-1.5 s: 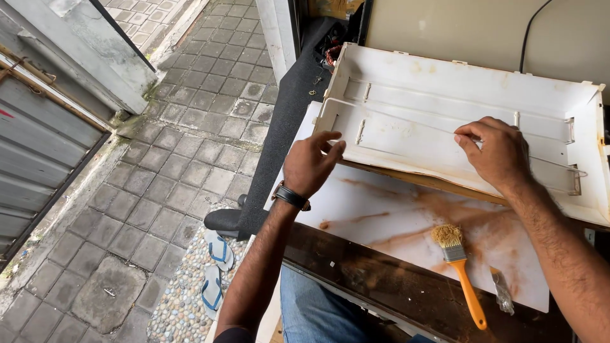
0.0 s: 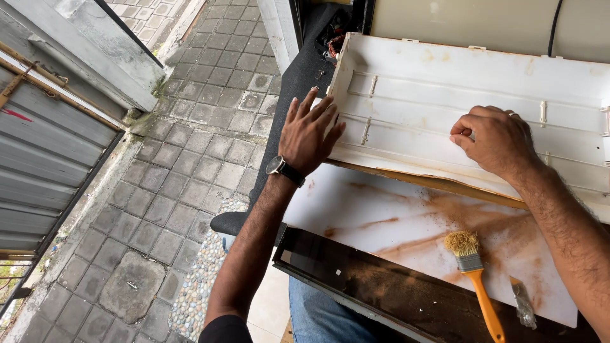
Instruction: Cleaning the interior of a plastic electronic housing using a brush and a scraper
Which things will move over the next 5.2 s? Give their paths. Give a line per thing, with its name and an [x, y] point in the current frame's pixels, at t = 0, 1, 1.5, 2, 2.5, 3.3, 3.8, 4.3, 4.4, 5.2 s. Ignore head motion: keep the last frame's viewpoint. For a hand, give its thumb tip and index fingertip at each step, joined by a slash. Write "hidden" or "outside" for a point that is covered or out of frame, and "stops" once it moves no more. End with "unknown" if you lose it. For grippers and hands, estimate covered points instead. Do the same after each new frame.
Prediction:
left hand: [345, 127]/[339, 114] [349, 136]/[336, 131] [354, 122]/[340, 128] [351, 109]/[328, 142] [349, 110]/[329, 142] [349, 119]/[347, 127] [350, 122]/[351, 124] [333, 133]/[344, 122] [323, 138]/[333, 122] [404, 187]/[402, 169]
right hand: [458, 137]/[460, 139] [438, 133]/[443, 135] [421, 137]/[421, 131] [390, 156]/[396, 154] [395, 155]/[402, 155] [394, 155]/[412, 154] [393, 153]/[411, 143] [425, 202]/[446, 215] [451, 255]/[463, 266] outside

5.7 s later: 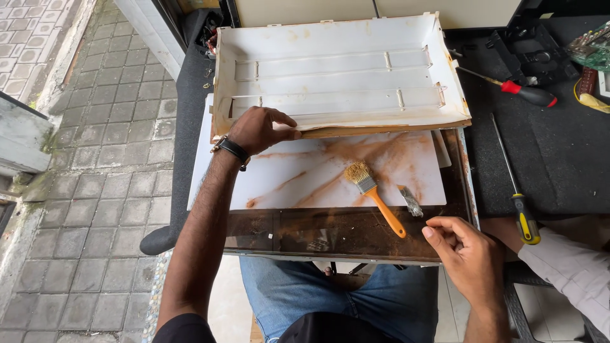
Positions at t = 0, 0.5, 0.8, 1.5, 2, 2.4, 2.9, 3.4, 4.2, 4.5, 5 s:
white plastic housing: [335, 78] [333, 79] [335, 78] [332, 81] [332, 81] [344, 80] [350, 82] [346, 81] [320, 95] [321, 101] [322, 102]
left hand: [300, 136]/[294, 128] [297, 106]/[283, 114] [298, 99]/[289, 102] [297, 101]/[290, 103] [279, 115]/[282, 107] [259, 113]/[262, 104] [256, 113]/[248, 79] [247, 108]/[242, 98] [237, 137]/[223, 126] [236, 142]/[224, 131] [232, 145]/[221, 134]
right hand: [428, 231]/[429, 227] [425, 220]/[431, 214] [428, 215]/[432, 208] [407, 99]/[415, 98] [400, 95]/[407, 100] [403, 102]/[411, 102] [406, 105]/[415, 103] [402, 102]/[410, 103] [418, 136]/[421, 116] [395, 200]/[395, 183] [402, 205]/[419, 197]

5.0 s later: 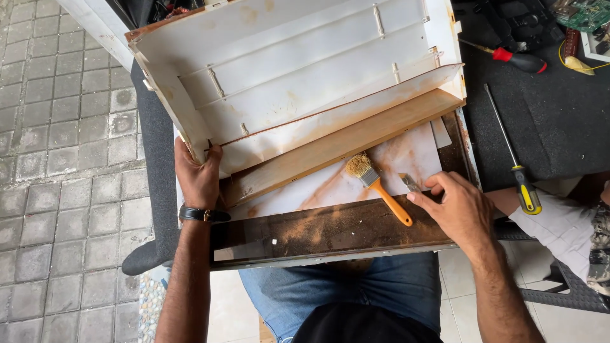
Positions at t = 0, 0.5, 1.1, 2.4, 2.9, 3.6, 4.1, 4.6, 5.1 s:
white plastic housing: [310, 86] [308, 85] [301, 89] [305, 89] [307, 90] [307, 86] [307, 85] [320, 89] [332, 114]
scraper blade with taped grip: [413, 185] [423, 177] [453, 104] [404, 125] [405, 130] [388, 139] [446, 167] [442, 182] [434, 190]
left hand: [214, 147]/[199, 135] [212, 149]/[199, 137] [215, 147]/[202, 135] [213, 146]/[195, 131] [212, 149]/[194, 133] [212, 149]/[194, 133] [208, 154]/[189, 139] [212, 168]/[185, 154] [217, 185]/[182, 176]
right hand: [410, 195]/[426, 184] [421, 187]/[430, 170] [464, 93]/[459, 107] [411, 115]/[408, 130] [414, 118]/[413, 134] [392, 134]/[391, 145] [453, 169]/[447, 161] [443, 185]/[442, 181] [428, 191]/[430, 185]

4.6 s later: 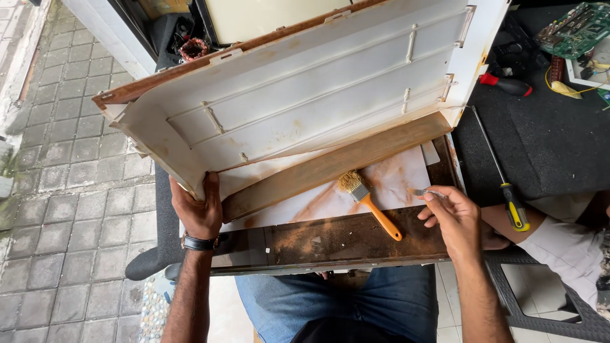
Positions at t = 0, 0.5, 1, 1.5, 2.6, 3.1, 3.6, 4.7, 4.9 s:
white plastic housing: [310, 105] [321, 127] [331, 120] [333, 132] [302, 113] [295, 109] [289, 105] [288, 116] [288, 118]
scraper blade with taped grip: [429, 193] [420, 200] [418, 196] [422, 200] [422, 200] [422, 198] [430, 191] [355, 221] [363, 210]
orange-handled paintbrush: [369, 203] [369, 203] [369, 203] [369, 203] [369, 203] [369, 203] [369, 203] [348, 223] [359, 225]
left hand: [210, 174]/[187, 160] [214, 189]/[183, 180] [217, 194]/[192, 187] [220, 202]/[196, 196] [221, 174]/[202, 169] unknown
right hand: [428, 195]/[427, 192] [412, 200]/[415, 195] [415, 198]/[414, 193] [419, 201]/[415, 196] [415, 198]/[413, 193] [413, 198]/[412, 188] [420, 194]/[421, 188] [354, 229]/[352, 199] [346, 227]/[356, 195]

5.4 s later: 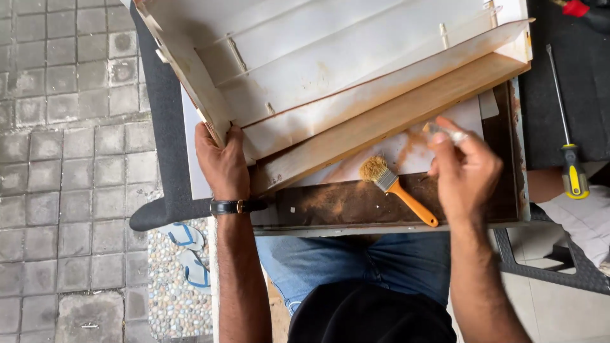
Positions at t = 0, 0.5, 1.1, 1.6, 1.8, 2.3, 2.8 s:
scraper blade with taped grip: [443, 133] [462, 103] [460, 101] [441, 111] [425, 124] [431, 117] [424, 115]
right hand: [438, 138]/[439, 123] [458, 105]/[460, 106] [450, 106]/[449, 106] [434, 115]/[432, 113] [425, 121]/[423, 126] [429, 118]/[426, 121] [416, 118]/[414, 124]

